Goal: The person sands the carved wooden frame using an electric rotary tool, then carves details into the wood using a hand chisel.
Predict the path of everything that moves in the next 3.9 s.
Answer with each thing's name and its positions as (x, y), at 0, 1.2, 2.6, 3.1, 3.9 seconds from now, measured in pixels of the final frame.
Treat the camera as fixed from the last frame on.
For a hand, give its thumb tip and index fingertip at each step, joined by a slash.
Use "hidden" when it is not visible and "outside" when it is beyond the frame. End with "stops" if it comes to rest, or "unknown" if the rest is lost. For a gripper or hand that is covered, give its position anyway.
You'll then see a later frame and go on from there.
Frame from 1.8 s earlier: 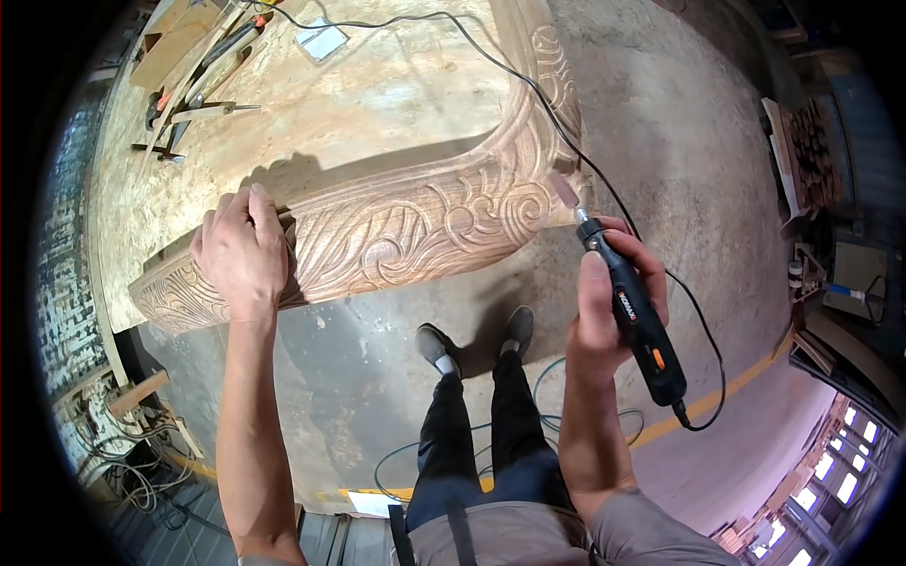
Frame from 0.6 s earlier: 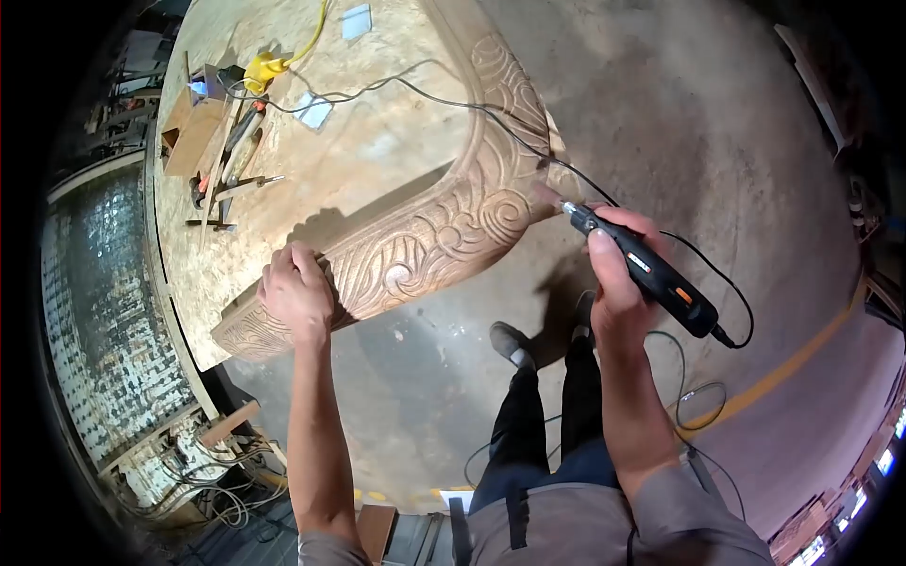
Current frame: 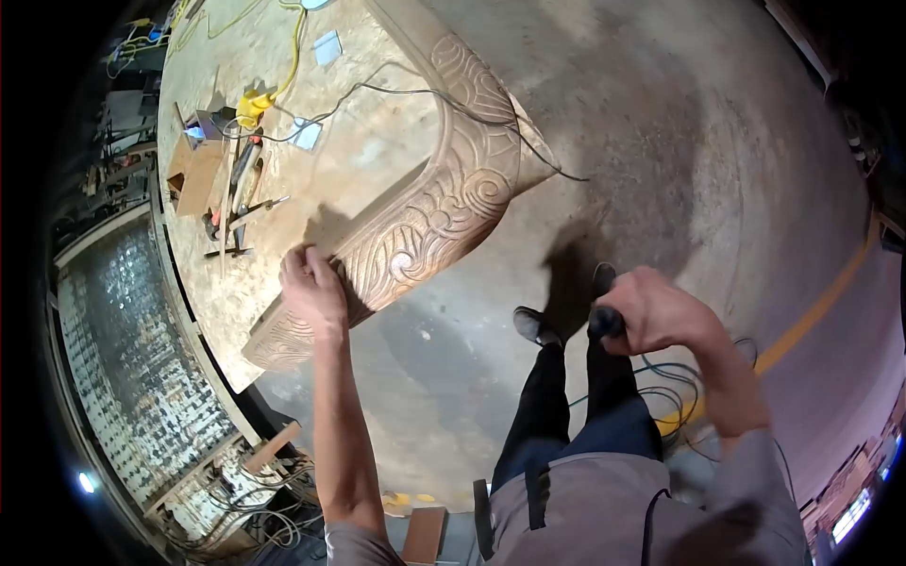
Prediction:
black corded rotary tool: (607, 321) (539, 287) (515, 286) (509, 284) (499, 287)
left hand: (316, 251)/(315, 246) (373, 290)/(353, 229) stops
right hand: (624, 333)/(619, 323) (536, 247)/(549, 237) (507, 242)/(528, 235) (501, 241)/(522, 235) (493, 245)/(519, 239)

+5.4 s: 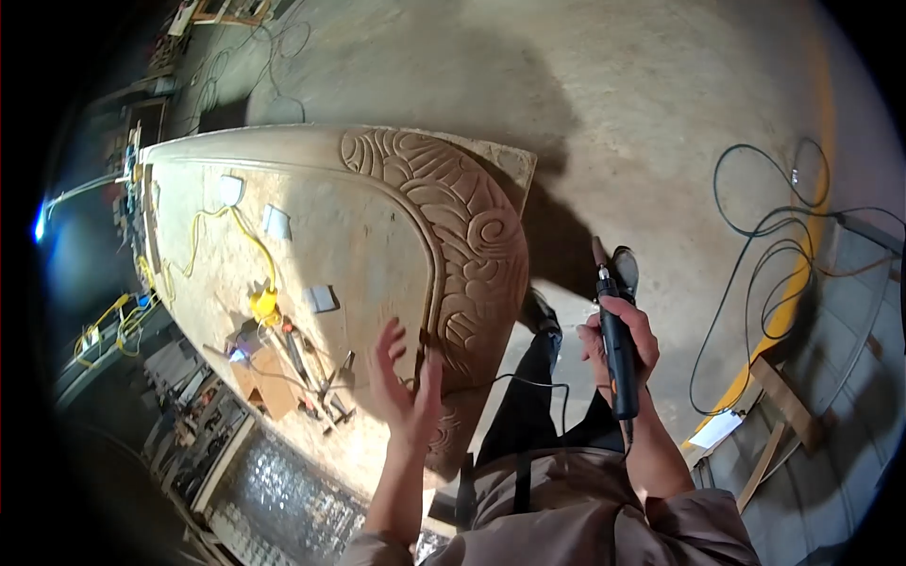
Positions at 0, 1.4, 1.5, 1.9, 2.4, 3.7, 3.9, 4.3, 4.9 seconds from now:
black corded rotary tool: (616, 340) (541, 307) (540, 304) (518, 308) (522, 308) (522, 305) (531, 303) (534, 299) (621, 294)
left hand: (436, 355)/(394, 318) (537, 362)/(518, 309) (542, 370)/(527, 305) (532, 374)/(520, 307) (538, 366)/(524, 301) (538, 366)/(527, 304) (542, 365)/(533, 303) (545, 364)/(530, 305) (528, 374)/(535, 345)
right hand: (582, 329)/(605, 299) (529, 330)/(544, 279) (529, 330)/(545, 279) (518, 334)/(533, 282) (522, 332)/(530, 276) (527, 337)/(526, 278) (530, 336)/(534, 275) (530, 333)/(528, 277) (616, 307)/(605, 271)

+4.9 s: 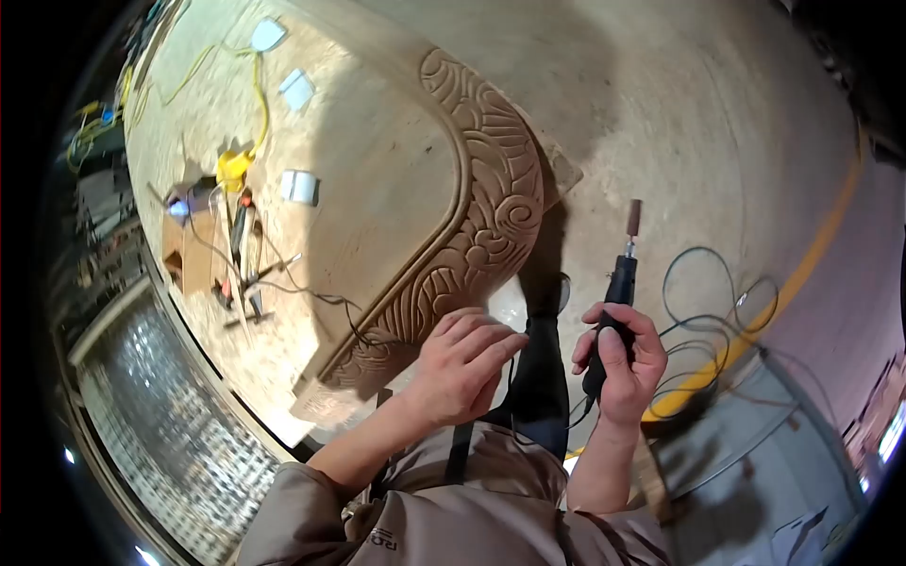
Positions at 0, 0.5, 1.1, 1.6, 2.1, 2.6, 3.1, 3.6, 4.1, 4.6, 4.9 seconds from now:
black corded rotary tool: (613, 323) (580, 283) (564, 274) (564, 275) (569, 273) (570, 272) (572, 270) (570, 268) (586, 268) (574, 264) (571, 265)
left hand: (498, 353)/(520, 331) (572, 284)/(581, 281) (556, 269)/(554, 293) (557, 273)/(553, 295) (560, 271)/(563, 285) (559, 270)/(560, 288) (561, 270)/(559, 290) (562, 270)/(559, 290) (575, 274)/(579, 282) (564, 266)/(561, 285) (561, 264)/(559, 283)
right hand: (604, 330)/(609, 299) (577, 311)/(581, 259) (567, 307)/(571, 257) (568, 309)/(570, 259) (573, 306)/(571, 255) (574, 302)/(569, 251) (576, 300)/(572, 249) (577, 299)/(571, 249) (587, 304)/(584, 252) (581, 295)/(571, 245) (580, 296)/(568, 246)

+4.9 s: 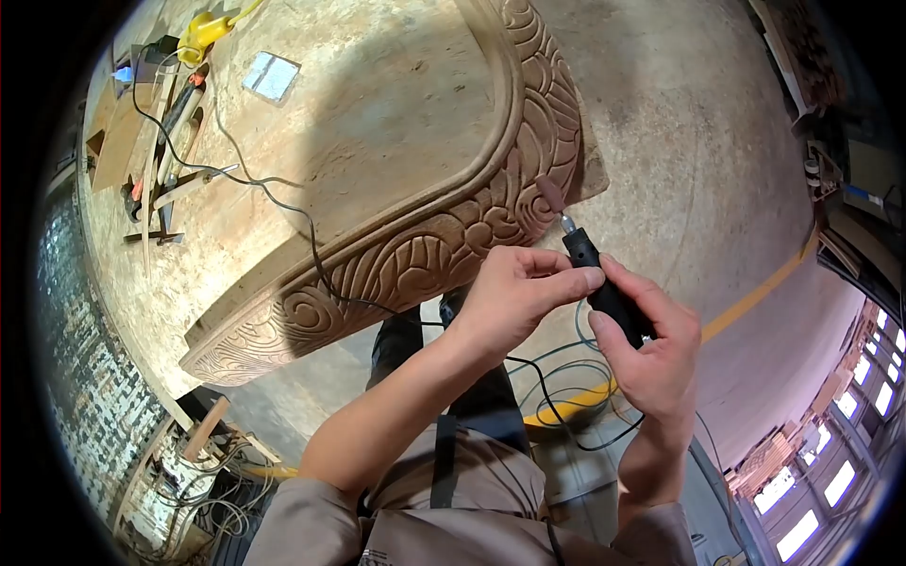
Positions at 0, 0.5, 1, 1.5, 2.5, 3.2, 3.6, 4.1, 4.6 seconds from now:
black corded rotary tool: (603, 283) (604, 283) (631, 308) (620, 354) (765, 311) (813, 110) (799, 102) (783, 26) outside
left hand: (595, 280)/(583, 298) (593, 280)/(582, 296) (560, 311)/(564, 295) (511, 251)/(532, 202) (636, 461)/(671, 434) (720, 360)/(737, 346) (700, 370)/(705, 364) (716, 339)/(727, 330) (626, 340)/(623, 330)
right hand: (600, 318)/(606, 262) (600, 317)/(606, 260) (632, 333)/(645, 280) (638, 374)/(644, 333) (803, 320)/(782, 274) (840, 115)/(807, 109) (824, 98)/(780, 96) (818, 89)/(764, 27) outside

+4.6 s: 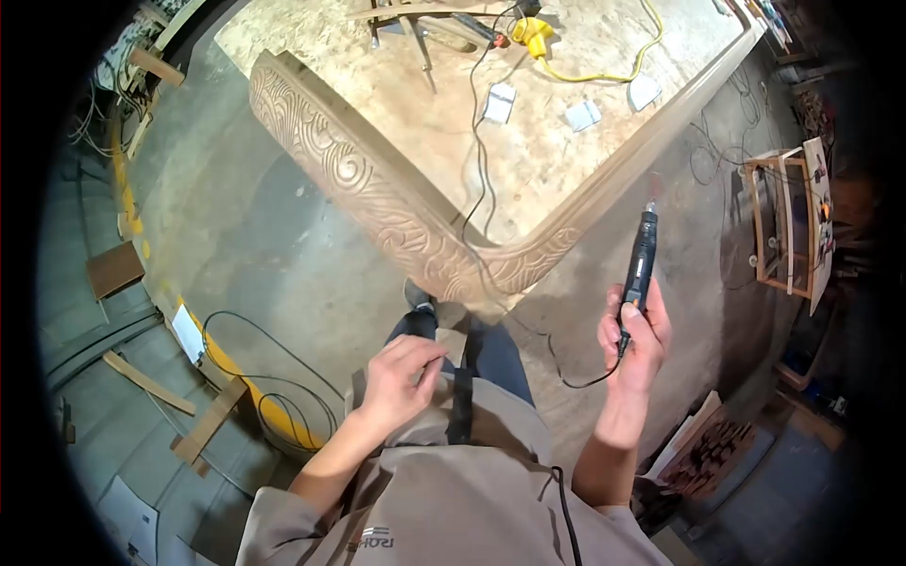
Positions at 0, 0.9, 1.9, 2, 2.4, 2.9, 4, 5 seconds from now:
black corded rotary tool: (638, 272) (813, 23) (585, 87) stops
wooden-handled carving chisel: (415, 45) (415, 45) (438, 103) (477, 123) (573, 354) (520, 407) (409, 394) (431, 347)
left hand: (436, 361)/(443, 352) (477, 251)/(484, 234) (438, 109)/(432, 108) (473, 170)/(468, 171) (508, 373)/(506, 366) (468, 301)/(469, 265) (465, 270)/(478, 253) (467, 309)/(486, 252)
right hand: (628, 305)/(635, 264) (798, 13)/outside (617, 91)/(602, 72) (606, 135)/(591, 113) (574, 360)/(564, 347) (515, 411)/(512, 405) (407, 396)/(423, 380) (441, 345)/(454, 322)

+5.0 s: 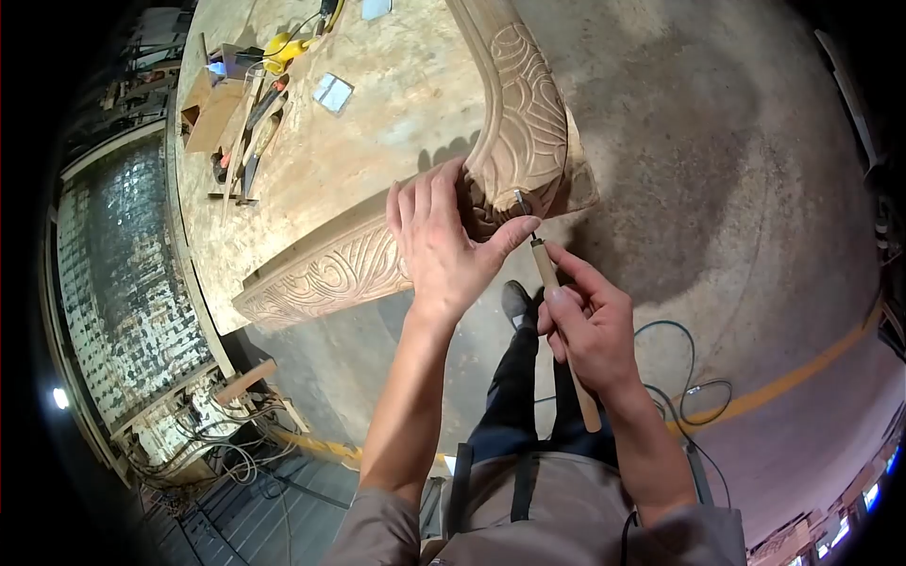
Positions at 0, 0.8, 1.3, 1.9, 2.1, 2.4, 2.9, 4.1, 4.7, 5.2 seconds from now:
wooden-handled carving chisel: (556, 304) (557, 311) (553, 312) (555, 315) (558, 315) (567, 311) (571, 303) (562, 312) (548, 315) (486, 314)
left hand: (534, 225)/(459, 162) (522, 212)/(462, 166) (524, 217)/(462, 164) (527, 219)/(460, 162) (526, 217)/(460, 161) (528, 215)/(459, 161) (527, 210)/(462, 160) (545, 219)/(467, 158) (538, 212)/(466, 161) (509, 208)/(464, 160)
right hand: (552, 293)/(545, 251) (542, 278)/(534, 249) (531, 279)/(529, 249) (545, 288)/(536, 249) (546, 286)/(536, 249) (551, 278)/(537, 245) (551, 269)/(539, 240) (556, 278)/(545, 251) (534, 267)/(531, 246) (496, 275)/(511, 241)

